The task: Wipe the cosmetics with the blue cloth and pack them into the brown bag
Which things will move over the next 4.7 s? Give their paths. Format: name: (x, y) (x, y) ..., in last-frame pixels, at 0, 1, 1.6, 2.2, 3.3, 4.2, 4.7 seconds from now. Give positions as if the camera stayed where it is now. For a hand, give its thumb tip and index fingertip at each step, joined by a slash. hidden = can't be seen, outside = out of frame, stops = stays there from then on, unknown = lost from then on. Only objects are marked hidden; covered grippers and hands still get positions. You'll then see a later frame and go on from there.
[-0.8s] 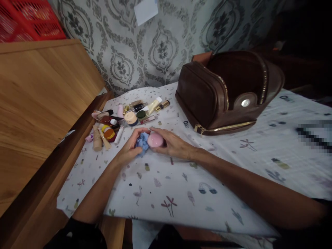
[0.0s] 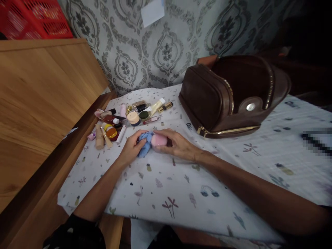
pink round cosmetic container: (159, 141) (159, 137) (160, 137) (159, 136) (161, 138) (159, 131) (157, 133)
blue cloth: (145, 144) (145, 143) (146, 143) (146, 142) (147, 143) (158, 142) (147, 142)
left hand: (147, 138)/(149, 133) (147, 139)/(151, 131) (149, 140)/(153, 132) (149, 139)/(152, 131) (149, 140)/(152, 132) (159, 152)/(171, 149) (146, 135)/(147, 129)
right hand: (155, 148)/(152, 132) (157, 145)/(154, 130) (159, 148)/(155, 127) (161, 147)/(155, 126) (160, 147)/(157, 129) (162, 123)/(163, 134) (162, 131)/(158, 130)

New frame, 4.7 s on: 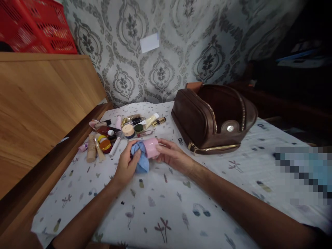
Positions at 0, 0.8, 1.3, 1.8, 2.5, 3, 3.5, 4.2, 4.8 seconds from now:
pink round cosmetic container: (151, 147) (153, 149) (201, 102) (228, 93) (197, 114) (195, 114) (196, 114) (197, 114) hidden
left hand: (140, 149)/(141, 142) (142, 156)/(142, 150) (184, 139)/(187, 127) (212, 132)/(222, 116) (204, 133)/(216, 118) (205, 133)/(215, 118) (202, 133)/(219, 117) (198, 134)/(214, 118) (209, 137)/(218, 137)
right hand: (155, 146)/(152, 145) (151, 156)/(152, 141) (202, 108)/(202, 92) (226, 94)/(230, 87) (193, 114)/(196, 112) (191, 113)/(196, 111) (194, 114)/(197, 112) (194, 112)/(198, 111) (219, 101)/(202, 100)

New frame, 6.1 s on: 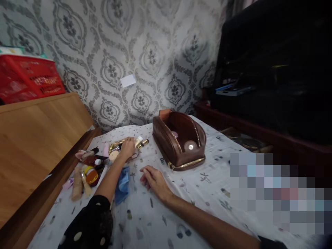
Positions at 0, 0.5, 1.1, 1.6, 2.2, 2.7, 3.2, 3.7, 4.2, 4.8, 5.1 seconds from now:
blue cloth: (122, 185) (122, 185) (122, 185) (122, 185) (121, 185) (134, 172) (136, 178) (130, 180) (124, 187) stops
cream tube with white cap: (137, 141) (137, 139) (147, 144) (143, 156) (146, 164) (145, 176) (144, 177) (142, 172) stops
left hand: (133, 143)/(135, 140) (136, 141)/(136, 138) (148, 139)/(144, 137) (145, 152)/(138, 148) (122, 176)/(124, 171) (134, 159)/(136, 164) (136, 163)/(138, 168) (132, 164)/(135, 162) (130, 169)/(132, 174) (134, 178)/(134, 165) (131, 172)/(132, 176)
right hand: (141, 169)/(139, 173) (143, 169)/(140, 172) (143, 169)/(142, 173) (147, 165)/(148, 158) (145, 165)/(148, 165) (140, 179)/(143, 174) (140, 187)/(143, 175) (146, 178)/(143, 170) stops

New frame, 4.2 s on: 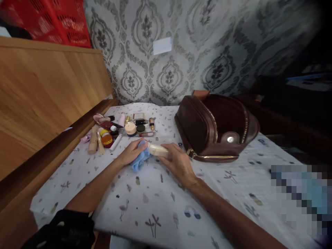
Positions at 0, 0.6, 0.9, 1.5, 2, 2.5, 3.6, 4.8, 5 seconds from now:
blue cloth: (141, 157) (140, 157) (140, 157) (139, 157) (140, 156) (138, 155) (137, 152) (141, 151) (146, 153)
cream tube with white cap: (158, 150) (158, 149) (157, 150) (157, 151) (157, 150) (153, 149) (148, 156) (148, 152) (152, 146)
left hand: (149, 143)/(148, 148) (150, 152)/(151, 141) (148, 145)/(146, 150) (148, 145)/(150, 144) (148, 147)/(150, 141) (146, 146)/(149, 140) (140, 136)/(142, 139) (136, 132)/(143, 133) (149, 140)/(150, 137)
right hand: (159, 155)/(160, 147) (162, 153)/(162, 145) (160, 154)/(160, 147) (160, 158)/(158, 146) (163, 157)/(162, 147) (159, 153)/(158, 149) (151, 167)/(151, 150) (153, 158)/(148, 152) (154, 155)/(151, 149)

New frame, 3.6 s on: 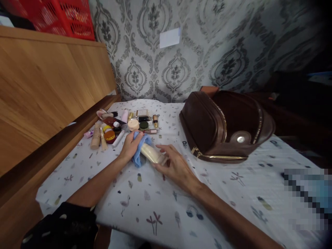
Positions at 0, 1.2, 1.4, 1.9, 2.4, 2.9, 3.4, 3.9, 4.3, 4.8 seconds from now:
blue cloth: (140, 149) (144, 148) (148, 150) (147, 154) (143, 148) (157, 144) (149, 153) (141, 140) (156, 148) (152, 146)
cream tube with white cap: (151, 154) (151, 149) (155, 143) (156, 156) (155, 154) (164, 147) (163, 147) (160, 145) (165, 149) (164, 137)
left hand: (143, 132)/(144, 136) (139, 128)/(146, 130) (152, 137)/(154, 134) (155, 141)/(153, 148) (147, 134)/(149, 138) (160, 154)/(162, 139) (156, 146)/(156, 146) (145, 135)/(145, 133) (158, 153)/(160, 141) (157, 147)/(153, 147)
right hand: (154, 165)/(154, 147) (157, 155)/(151, 149) (158, 152)/(154, 146) (156, 153)/(160, 149) (163, 147)/(162, 145) (167, 143)/(167, 145) (170, 141)/(170, 140) (171, 140)/(174, 145) (167, 142)/(175, 152) (170, 141)/(168, 145)

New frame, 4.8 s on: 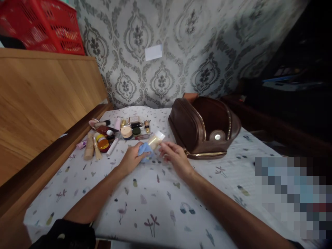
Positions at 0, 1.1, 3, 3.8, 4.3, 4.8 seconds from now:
blue cloth: (145, 151) (139, 159) stops
cream tube with white cap: (155, 141) (168, 132) hidden hidden hidden (198, 107)
left hand: (150, 151)/(146, 151) (165, 138)/(162, 130) unknown
right hand: (160, 144)/(159, 148) (174, 142)/(169, 139) (189, 100)/(191, 96) unknown

